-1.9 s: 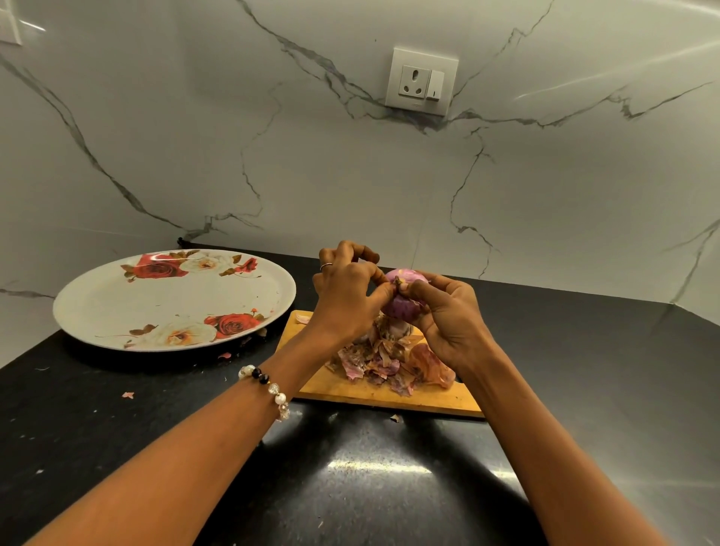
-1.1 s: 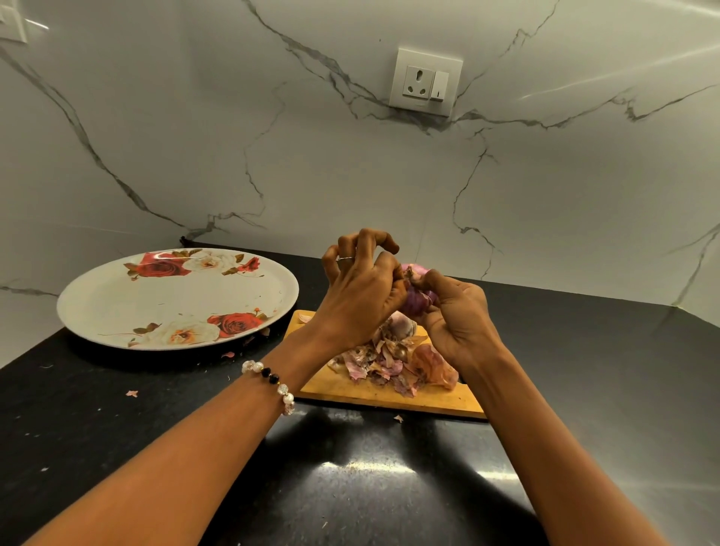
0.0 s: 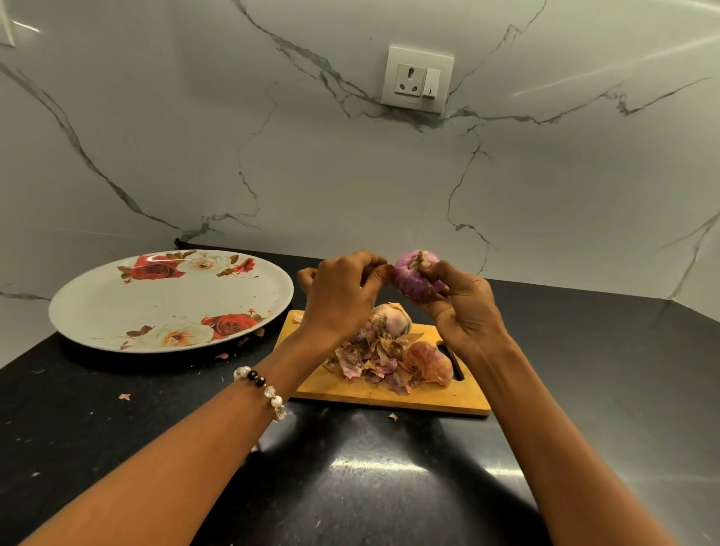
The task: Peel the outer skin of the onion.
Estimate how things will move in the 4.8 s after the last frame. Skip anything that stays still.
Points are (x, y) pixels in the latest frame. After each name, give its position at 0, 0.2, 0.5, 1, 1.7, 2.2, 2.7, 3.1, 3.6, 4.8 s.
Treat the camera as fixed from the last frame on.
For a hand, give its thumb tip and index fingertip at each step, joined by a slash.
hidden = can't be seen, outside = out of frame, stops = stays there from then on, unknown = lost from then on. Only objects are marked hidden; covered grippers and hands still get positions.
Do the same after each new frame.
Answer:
purple onion: (419, 276) (411, 277) (400, 279) (400, 279) (400, 272) (404, 269) (408, 265) (408, 264) (412, 262) (394, 270)
left hand: (392, 261)/(387, 248) (409, 271)/(390, 262) (400, 284)/(390, 268) (408, 284)/(381, 246) (389, 272)/(372, 225) (392, 267)/(370, 222) (406, 276)/(386, 241) (390, 262)/(378, 232) (366, 247)/(356, 227) (383, 266)/(370, 240)
right hand: (420, 268)/(418, 265) (411, 269)/(407, 260) (404, 282)/(405, 252) (395, 289)/(402, 254) (395, 281)/(405, 247) (405, 277)/(410, 246) (414, 273)/(416, 242) (412, 272)/(417, 241) (419, 268)/(417, 242) (409, 267)/(399, 257)

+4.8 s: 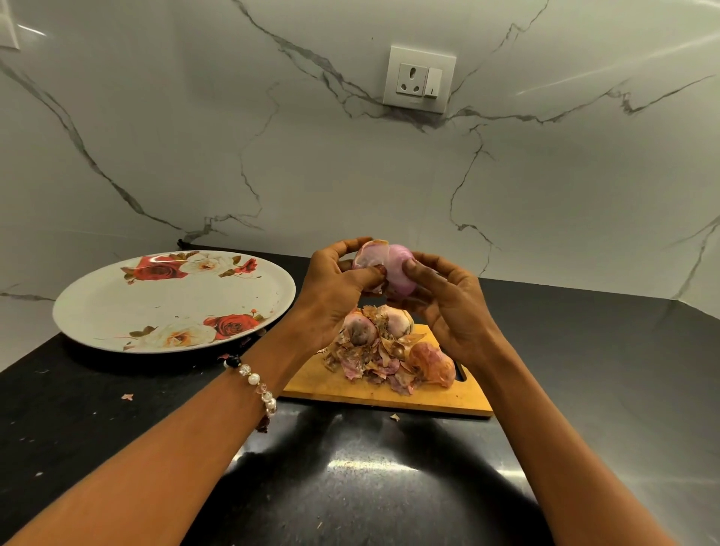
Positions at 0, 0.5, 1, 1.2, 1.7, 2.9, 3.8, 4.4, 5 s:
purple onion: (396, 270) (414, 269) (418, 276) (410, 284) (408, 284) (410, 284) (405, 287) (421, 281) (413, 278)
left hand: (385, 266)/(372, 240) (368, 271)/(363, 248) (386, 271)/(384, 234) (392, 277)/(400, 238) (390, 282)/(391, 270) (391, 276)/(386, 271) (391, 295)/(391, 279) (401, 292)/(404, 277) (396, 280)/(390, 265)
right hand: (411, 267)/(401, 257) (430, 260)/(420, 262) (436, 267)/(416, 265) (423, 270)/(406, 270) (423, 269)/(405, 272) (427, 268)/(412, 270) (416, 269)/(401, 278) (436, 265)/(424, 270) (429, 264)/(413, 265)

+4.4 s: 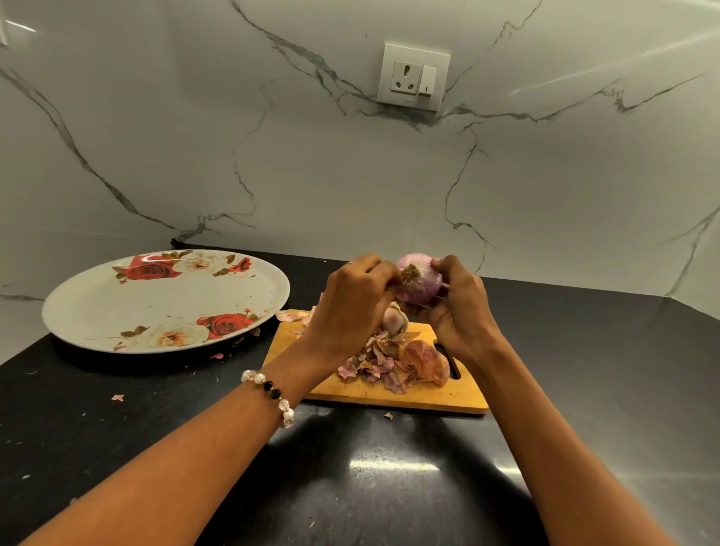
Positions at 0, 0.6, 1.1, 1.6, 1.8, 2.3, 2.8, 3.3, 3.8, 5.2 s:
purple onion: (415, 279) (407, 276) (407, 279) (418, 276) (414, 277) (396, 278) (396, 281) (401, 276) (397, 279) (393, 284)
left hand: (395, 290)/(398, 275) (390, 278)/(384, 264) (392, 278)/(383, 275) (373, 266)/(366, 260) (383, 272)/(373, 265) (400, 285)/(384, 253) (389, 286)/(384, 261) (392, 290)/(383, 272) (358, 254)/(355, 248) (377, 277)/(380, 264)
right hand: (431, 263)/(419, 268) (423, 263)/(408, 263) (421, 265)/(407, 264) (433, 264)/(421, 264) (430, 263)/(418, 264) (405, 267)/(395, 266) (404, 268)/(396, 270) (409, 264)/(399, 266) (406, 269)/(401, 269) (400, 272)/(391, 275)

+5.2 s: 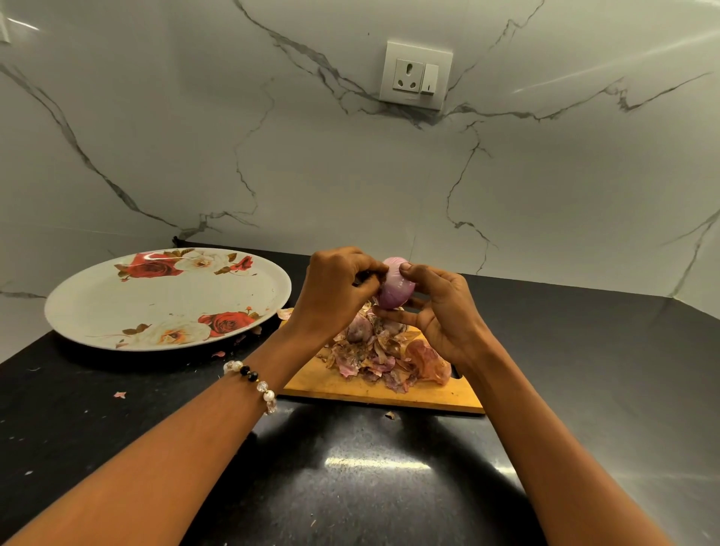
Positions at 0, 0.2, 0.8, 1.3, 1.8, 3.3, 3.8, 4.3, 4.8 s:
purple onion: (394, 283) (393, 281) (386, 288) (392, 284) (386, 294) (398, 271) (394, 271) (409, 267) (403, 273)
left hand: (378, 276)/(381, 262) (379, 264)/(383, 245) (376, 280)/(378, 272) (366, 264)/(375, 256) (365, 276)/(372, 271) (383, 275)/(373, 267) (380, 276)/(376, 275) (377, 251)/(374, 248) (386, 279)/(382, 264)
right hand: (401, 271)/(392, 274) (403, 269)/(393, 272) (396, 273)/(383, 275) (402, 272)/(392, 275) (392, 279)/(382, 271) (409, 262)/(400, 254) (402, 262)/(398, 248) (424, 258)/(417, 255) (417, 260)/(404, 263)

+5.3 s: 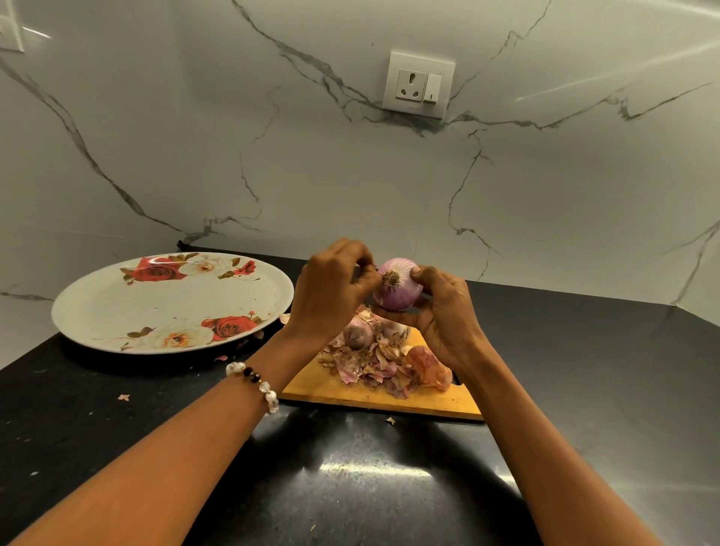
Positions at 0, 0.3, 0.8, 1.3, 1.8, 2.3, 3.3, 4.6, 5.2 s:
left hand: (374, 265)/(369, 263) (391, 283)/(388, 259) (364, 259)/(369, 240) (397, 280)/(384, 236) (358, 263)/(354, 246) (377, 280)/(368, 257) (382, 287)/(382, 235) (372, 267)/(370, 229) (368, 265)/(372, 231)
right hand: (410, 270)/(398, 274) (413, 270)/(399, 274) (421, 264)/(409, 266) (425, 251)/(391, 266) (399, 269)/(378, 279) (406, 268)/(386, 288) (399, 281)/(390, 270) (405, 284)/(394, 266) (402, 283)/(391, 263)

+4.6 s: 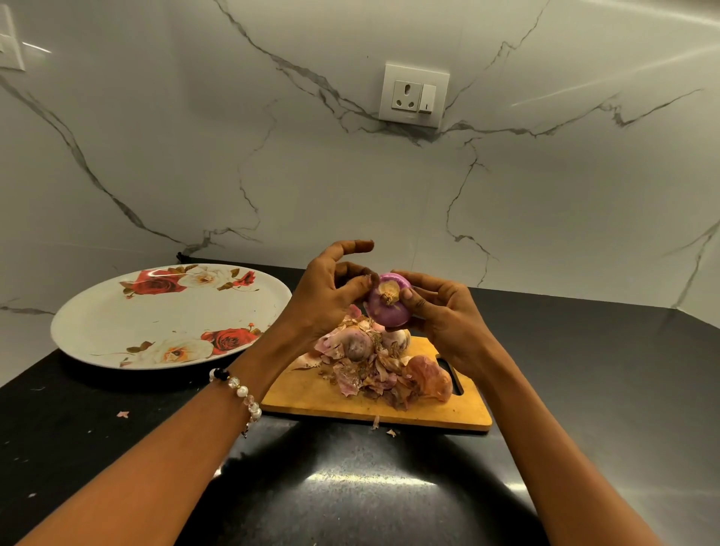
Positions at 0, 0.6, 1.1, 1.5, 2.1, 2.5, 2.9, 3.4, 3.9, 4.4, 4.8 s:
left hand: (370, 278)/(368, 240) (366, 277)/(370, 242) (356, 268)/(364, 245) (351, 259)/(363, 248) (373, 287)/(377, 265) (375, 292)/(376, 271) (367, 281)/(365, 257) (373, 296)/(368, 264) (371, 297)/(369, 268) (368, 296)/(369, 271) (371, 303)/(369, 272)
right hand: (403, 295)/(392, 276) (400, 294)/(389, 273) (402, 292)/(388, 272) (408, 288)/(394, 268) (404, 293)/(392, 269) (402, 295)/(390, 270) (405, 292)/(394, 266) (386, 308)/(383, 270) (393, 304)/(392, 268) (399, 298)/(396, 269) (384, 310)/(384, 271)

